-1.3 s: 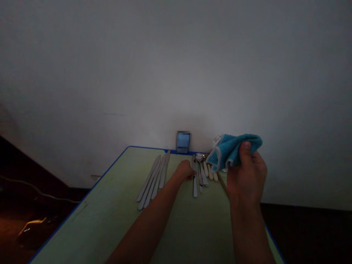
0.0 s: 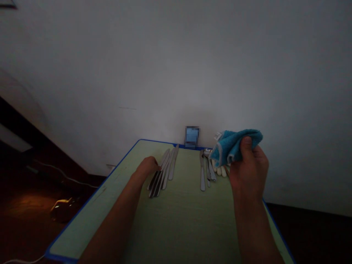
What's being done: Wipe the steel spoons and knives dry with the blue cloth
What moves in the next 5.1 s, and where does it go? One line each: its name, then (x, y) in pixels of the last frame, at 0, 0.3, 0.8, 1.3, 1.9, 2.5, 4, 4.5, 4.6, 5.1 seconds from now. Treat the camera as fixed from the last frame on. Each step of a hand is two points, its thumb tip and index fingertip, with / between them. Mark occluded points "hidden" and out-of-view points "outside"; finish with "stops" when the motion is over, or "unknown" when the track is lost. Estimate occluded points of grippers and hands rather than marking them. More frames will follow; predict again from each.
blue cloth: (233, 146) (233, 146) (233, 146) (233, 146) (234, 146) (232, 147) (213, 151) (203, 156) (202, 158) (193, 164)
steel table knife: (160, 165) (160, 165) (159, 165) (157, 167) (157, 167) (159, 162) (163, 143) (163, 145) (164, 146) (162, 150)
left hand: (160, 167)/(157, 168) (159, 169)/(156, 168) (158, 168)/(155, 166) (156, 167)/(154, 165) (156, 168)/(154, 166) (156, 165)/(155, 169) (178, 159)/(176, 159) (179, 159)/(179, 160) (180, 160)/(180, 160) (179, 163)/(182, 161)
right hand: (248, 137)/(239, 141) (248, 137)/(239, 140) (248, 137)/(239, 140) (249, 137)/(240, 140) (248, 137)/(240, 140) (246, 138)/(239, 141) (222, 141)/(215, 142) (204, 149)/(205, 138) (201, 150)/(201, 141) (191, 154)/(190, 150)

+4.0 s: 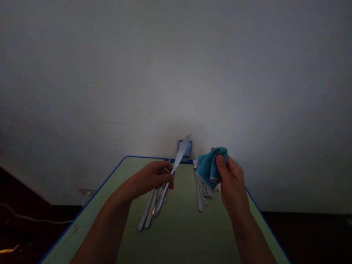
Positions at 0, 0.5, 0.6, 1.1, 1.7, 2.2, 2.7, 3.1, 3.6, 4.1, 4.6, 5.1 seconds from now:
blue cloth: (211, 166) (202, 173) (201, 175) (193, 182) (191, 184) (196, 180) (200, 178) (202, 176) (203, 175) (188, 190) (189, 189) (192, 187)
steel table knife: (173, 172) (175, 172) (175, 173) (176, 178) (174, 180) (173, 181) (171, 183) (168, 184) (165, 182) (172, 185) (172, 186) (172, 188)
left hand: (175, 179)/(172, 178) (177, 179)/(176, 179) (178, 179)/(177, 179) (176, 183)/(179, 181) (172, 188)/(179, 189) (171, 188)/(175, 193) (167, 191)/(170, 197) (164, 193)/(169, 197) (163, 189)/(171, 188) (171, 191)/(175, 196) (172, 191)/(176, 195) (170, 193)/(171, 200)
right hand: (219, 156)/(211, 157) (202, 165)/(202, 154) (200, 167)/(198, 158) (189, 172)/(188, 168) (188, 171)/(187, 171) (193, 167)/(193, 166) (198, 164)/(197, 163) (202, 162)/(200, 161) (204, 162)/(203, 159) (182, 179)/(181, 177) (183, 177)/(183, 175) (188, 173)/(188, 172)

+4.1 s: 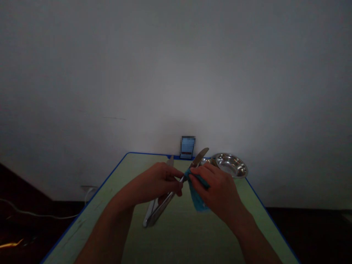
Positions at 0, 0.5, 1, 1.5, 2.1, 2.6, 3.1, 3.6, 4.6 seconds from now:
blue cloth: (198, 188) (199, 187) (203, 185) (209, 179) (217, 173) (218, 171) (212, 173) (207, 178) (214, 175)
steel table knife: (181, 183) (181, 183) (181, 186) (182, 187) (180, 189) (184, 178) (187, 174) (189, 173) (182, 178)
left hand: (181, 189)/(185, 194) (181, 189)/(185, 194) (179, 191)/(180, 199) (180, 194)/(180, 201) (179, 198)/(178, 204) (184, 186)/(188, 185) (189, 175)/(195, 179) (191, 171)/(193, 182) (183, 178)/(187, 188)
right hand: (192, 176)/(190, 174) (193, 174)/(192, 172) (198, 170)/(197, 169) (206, 164)/(205, 163) (218, 158)/(216, 157) (219, 157)/(219, 151) (213, 160)/(212, 155) (205, 167)/(204, 162) (214, 160)/(213, 157)

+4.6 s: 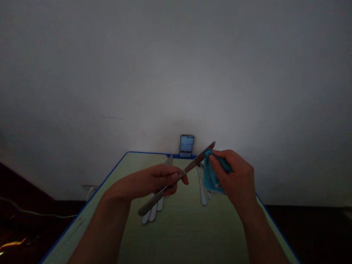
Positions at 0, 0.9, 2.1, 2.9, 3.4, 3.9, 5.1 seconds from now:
blue cloth: (213, 172) (217, 170) (204, 177) (220, 165) (213, 161) (208, 163) (199, 176)
steel table knife: (180, 176) (176, 178) (181, 178) (179, 179) (187, 168) (189, 167) (204, 168)
left hand: (181, 176)/(186, 186) (178, 177)/(182, 187) (184, 179)/(187, 189) (181, 180)/(185, 189) (191, 173)/(186, 179) (193, 173)/(193, 180) (194, 182)/(193, 193)
right hand: (212, 158)/(212, 155) (216, 156)/(216, 154) (202, 165)/(201, 162) (223, 152)/(224, 148) (224, 149)/(225, 145) (220, 153)/(222, 147) (197, 168)/(195, 167)

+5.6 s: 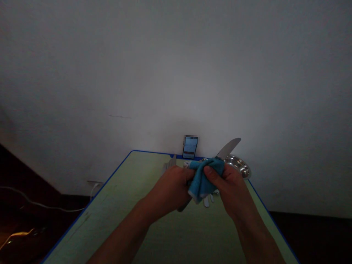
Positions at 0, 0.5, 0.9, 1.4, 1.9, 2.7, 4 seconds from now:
blue cloth: (205, 177) (205, 176) (205, 176) (208, 175) (213, 173) (218, 173) (222, 170)
steel table knife: (209, 171) (208, 174) (207, 176) (206, 180) (202, 187) (200, 191) (202, 191)
left hand: (198, 186)/(197, 195) (196, 188)/(197, 196) (196, 190)/(199, 196) (196, 194)/(199, 198) (200, 199)/(199, 202) (199, 202)/(192, 205) (201, 194)/(200, 207)
right hand: (205, 167)/(200, 166) (207, 166)/(201, 165) (208, 166)/(202, 165) (211, 164)/(208, 168) (217, 162)/(213, 164) (224, 159)/(222, 165) (233, 156)/(228, 164)

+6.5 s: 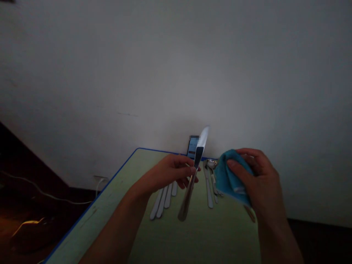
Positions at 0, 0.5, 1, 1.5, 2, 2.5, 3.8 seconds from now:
blue cloth: (232, 176) (211, 180) (207, 182) (204, 187) (203, 190) (203, 198) (206, 184)
left hand: (198, 171)/(199, 175) (198, 169)/(200, 175) (198, 168)/(200, 173) (196, 167)/(197, 172) (194, 165)/(195, 169) (192, 161)/(192, 167) (195, 165)/(194, 172)
right hand: (231, 162)/(236, 153) (209, 172)/(208, 165) (204, 174)/(202, 168) (202, 177)/(197, 171) (201, 183)/(195, 176) (199, 192)/(194, 188) (204, 177)/(202, 170)

